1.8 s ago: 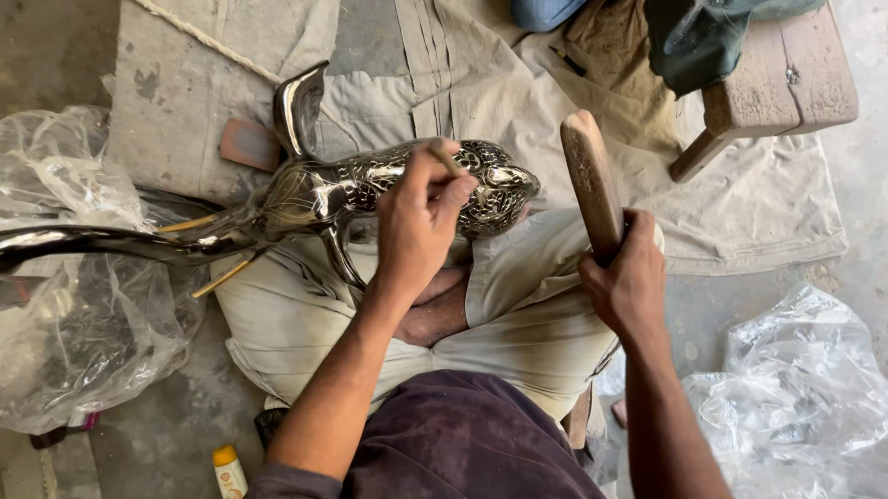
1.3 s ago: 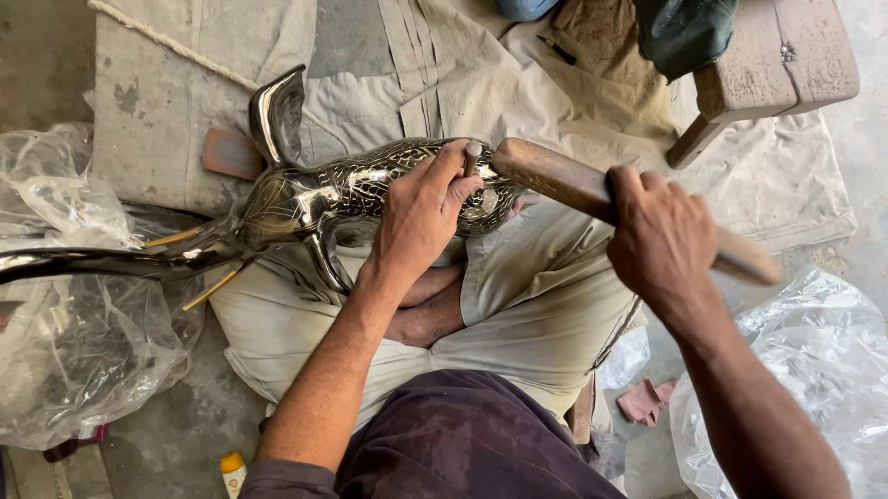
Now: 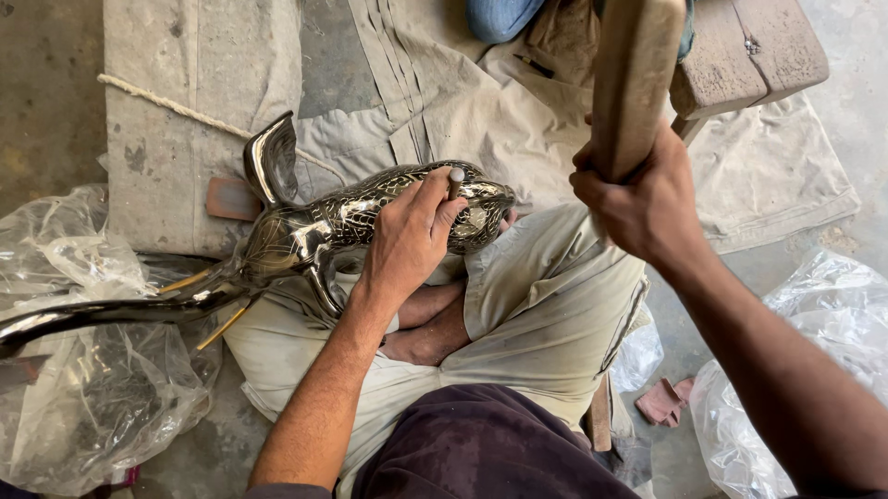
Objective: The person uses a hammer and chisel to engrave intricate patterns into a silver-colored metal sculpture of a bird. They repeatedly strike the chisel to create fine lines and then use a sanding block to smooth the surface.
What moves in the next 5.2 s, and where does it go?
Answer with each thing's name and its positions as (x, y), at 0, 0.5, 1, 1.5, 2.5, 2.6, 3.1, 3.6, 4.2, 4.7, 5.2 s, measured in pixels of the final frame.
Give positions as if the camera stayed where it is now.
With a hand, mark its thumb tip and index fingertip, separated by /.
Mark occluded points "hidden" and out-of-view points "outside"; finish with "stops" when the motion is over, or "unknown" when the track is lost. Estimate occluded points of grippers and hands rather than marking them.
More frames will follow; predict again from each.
small wooden-handled chisel: (455, 182) (464, 180) (466, 179) (467, 179) (472, 180) (473, 181) (473, 183) (401, 233) (290, 309) (303, 301) (250, 356)
flat wooden mallet stick: (624, 118) (628, 119) (642, 124) (634, 139) (604, 178) (603, 183) (611, 171) (588, 213) (640, 298) (629, 295) (638, 297)
left hand: (465, 201)/(453, 176) (469, 199)/(462, 169) (470, 199)/(463, 169) (470, 202)/(462, 176) (472, 205)/(468, 177) (472, 205)/(469, 175) (469, 211)/(468, 177) (464, 214)/(463, 182) (323, 302)/(291, 288) (340, 300)/(313, 284) (279, 349)/(249, 335)
right hand: (588, 179)/(602, 137) (589, 176)/(594, 116) (600, 169)/(620, 112) (597, 180)/(616, 131) (608, 195)/(599, 150) (597, 204)/(597, 158) (580, 219)/(598, 168) (603, 217)/(582, 173) (602, 306)/(617, 298) (593, 301)/(613, 294) (600, 303)/(617, 299)

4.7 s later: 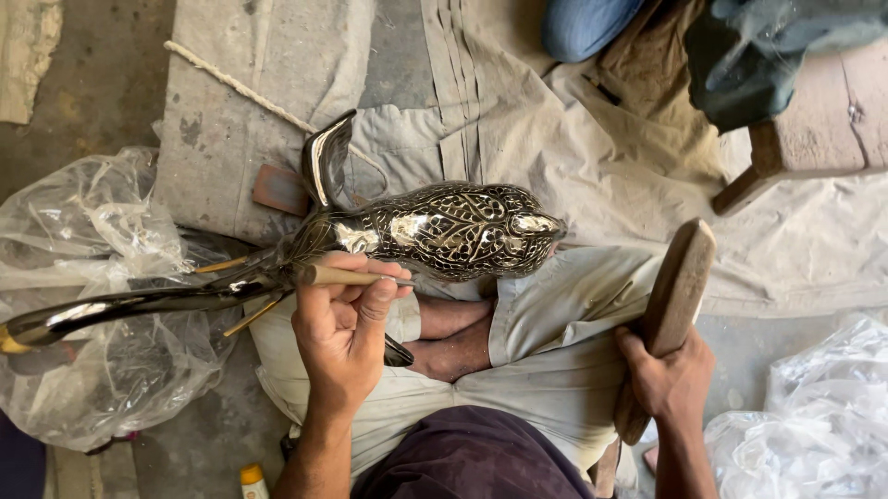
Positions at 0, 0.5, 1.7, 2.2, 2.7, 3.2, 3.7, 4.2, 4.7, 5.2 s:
small wooden-handled chisel: (352, 277) (291, 321) (481, 217) (481, 224) hidden hidden hidden hidden (481, 216) (479, 222)
flat wooden mallet stick: (665, 330) (669, 342) (704, 254) (568, 195) (664, 211) (650, 207) (603, 202) (594, 207) (568, 196) (628, 223)
left hand: (387, 283)/(365, 262) (320, 320)/(293, 301) (505, 225)/(494, 223) stops
right hand: (626, 329)/(647, 326) (633, 333)/(650, 331) (683, 300)/(733, 227) (616, 172)/(594, 125) (607, 193)/(580, 161) (619, 181)/(583, 155) (628, 183)/(603, 150) (625, 187)/(610, 156) (630, 202)/(616, 151) (627, 186)/(621, 161)

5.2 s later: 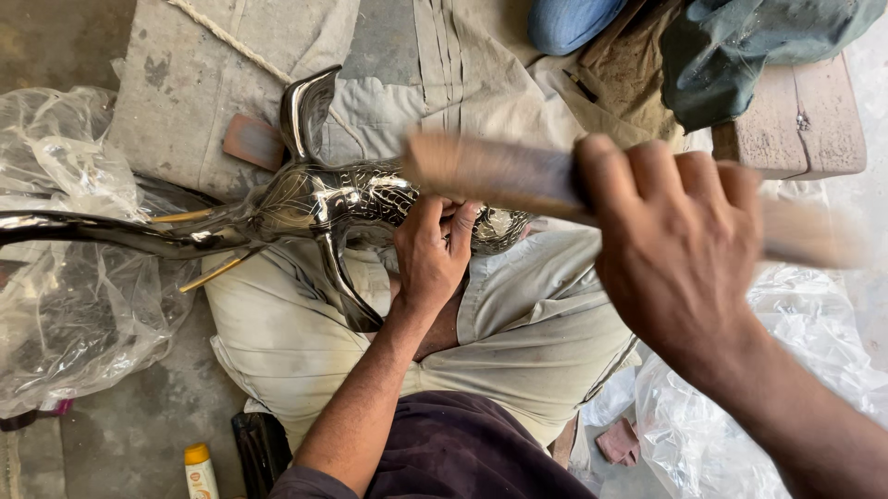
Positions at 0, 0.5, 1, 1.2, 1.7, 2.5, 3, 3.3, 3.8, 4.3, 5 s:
small wooden-handled chisel: (450, 202) (445, 196) (360, 340) (422, 356) (491, 402) (471, 385) (475, 393) (470, 380) (526, 348) hidden hidden
flat wooden mallet stick: (631, 201) (558, 171) (563, 362) (509, 423) (433, 395) (433, 395) (433, 395) (433, 395) (463, 399) (488, 367) (498, 295)
reddish-gray sharpening block: (254, 141) (254, 141) (254, 141) (254, 141) (254, 141) (254, 141) (254, 141) (254, 141) (254, 141) (258, 159) (284, 412)
left hand: (475, 206)/(465, 200) (471, 207)/(456, 203) (412, 332)/(387, 316) (455, 367)/(437, 342) (492, 419)/(502, 382) (473, 397)/(477, 376) (473, 400)/(480, 382) (461, 392)/(460, 360) (5, 340)/(1, 339) (224, 170)/(252, 117) (261, 402)/(239, 383)
right hand: (608, 169)/(604, 143) (602, 152)/(592, 94) (548, 386)/(566, 326) (520, 436)/(511, 373) (511, 397)/(486, 389) (473, 402)/(465, 384) (471, 398)/(461, 375) (483, 392)/(474, 374) (517, 368)/(526, 341) (514, 390)/(533, 357) (503, 334)/(541, 305)

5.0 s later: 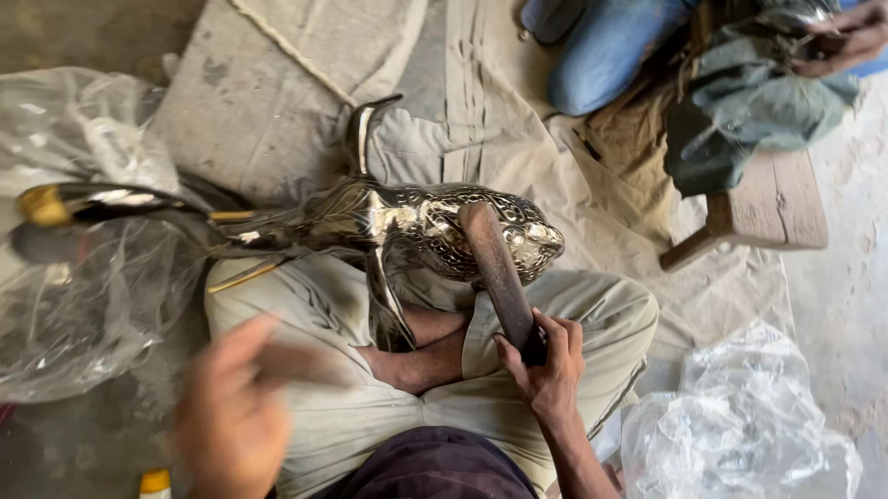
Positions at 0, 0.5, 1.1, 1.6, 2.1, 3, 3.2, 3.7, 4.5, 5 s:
small wooden-handled chisel: hidden hidden hidden hidden (519, 294) (506, 283) (509, 283) (520, 295) (504, 274) (506, 269)
reddish-gray sharpening block: (302, 365) (488, 250) (487, 255) (483, 255) (491, 249) (491, 246) (494, 244) (498, 244) (498, 239) (506, 238)
left hand: (275, 360)/(266, 325) (468, 230)/(509, 222) (512, 228)/(512, 206) (506, 246)/(516, 212) (477, 279)/(513, 225) (480, 269)/(512, 221) (482, 269)/(513, 218) (484, 270)/(516, 211) (489, 262)/(513, 211) (489, 260)/(516, 210)
right hand: (501, 339)/(540, 310) (479, 313)/(550, 278) (500, 301)/(524, 258) (469, 288)/(514, 251) (525, 315)/(529, 278) (512, 303)/(507, 283) (517, 307)/(510, 280) (522, 301)/(525, 284) (504, 278)/(507, 275) (505, 276)/(509, 278)

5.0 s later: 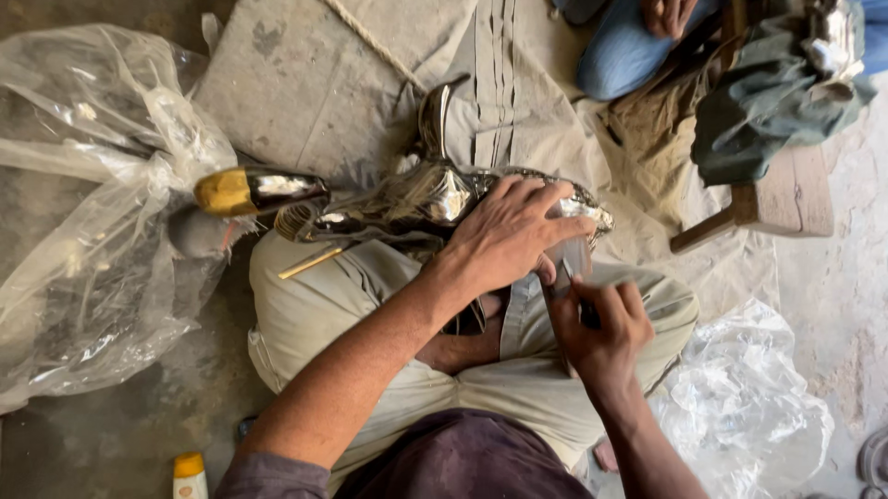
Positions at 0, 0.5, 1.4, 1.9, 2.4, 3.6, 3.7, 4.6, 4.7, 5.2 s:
small wooden-handled chisel: (573, 284) (565, 282) (568, 275) (572, 284) (569, 297) (578, 281) (576, 267) (574, 291) (579, 281) (580, 265)
left hand: (551, 271)/(590, 224) (544, 268)/(590, 227) (541, 241)/(592, 220) (548, 265)/(593, 228) (546, 278)/(592, 226) (546, 249)/(594, 220) (548, 246)/(595, 221) (546, 258)/(591, 217) (549, 253)/(593, 217) (547, 241)/(594, 218)
right hand: (571, 291)/(578, 294) (567, 291)/(568, 281) (571, 290)/(572, 273) (571, 292)/(576, 274) (575, 289)/(576, 285) (578, 284)/(578, 283) (575, 284)/(583, 284) (579, 281)/(581, 275) (578, 283)/(578, 281) (578, 279)/(587, 280)

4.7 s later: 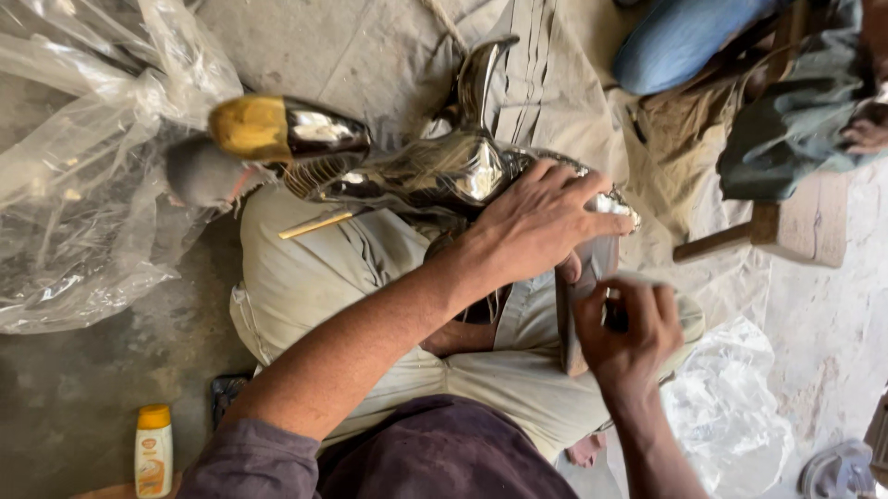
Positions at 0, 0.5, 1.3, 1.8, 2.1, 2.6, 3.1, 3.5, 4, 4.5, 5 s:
small wooden-handled chisel: (604, 283) (606, 266) (611, 278) (607, 289) (598, 292) (593, 279) (597, 253) hidden hidden hidden hidden
left hand: (574, 248)/(629, 217) (573, 235)/(629, 218) (575, 240)/(630, 211) (572, 246)/(620, 212) (565, 262)/(619, 209) (568, 247)/(619, 208) (572, 234)/(628, 210) (575, 245)/(620, 216) (578, 240)/(619, 227) (598, 285)/(643, 237) (579, 277)/(632, 237)
right hand: (600, 285)/(603, 283) (600, 281)/(611, 283) (606, 274)/(611, 276) (600, 293)/(617, 285) (595, 299)/(605, 279) (602, 294)/(597, 274) (608, 281)/(602, 265) (601, 278)/(595, 265) (606, 307)/(594, 294) (591, 223)/(585, 212) (614, 306)/(608, 290)

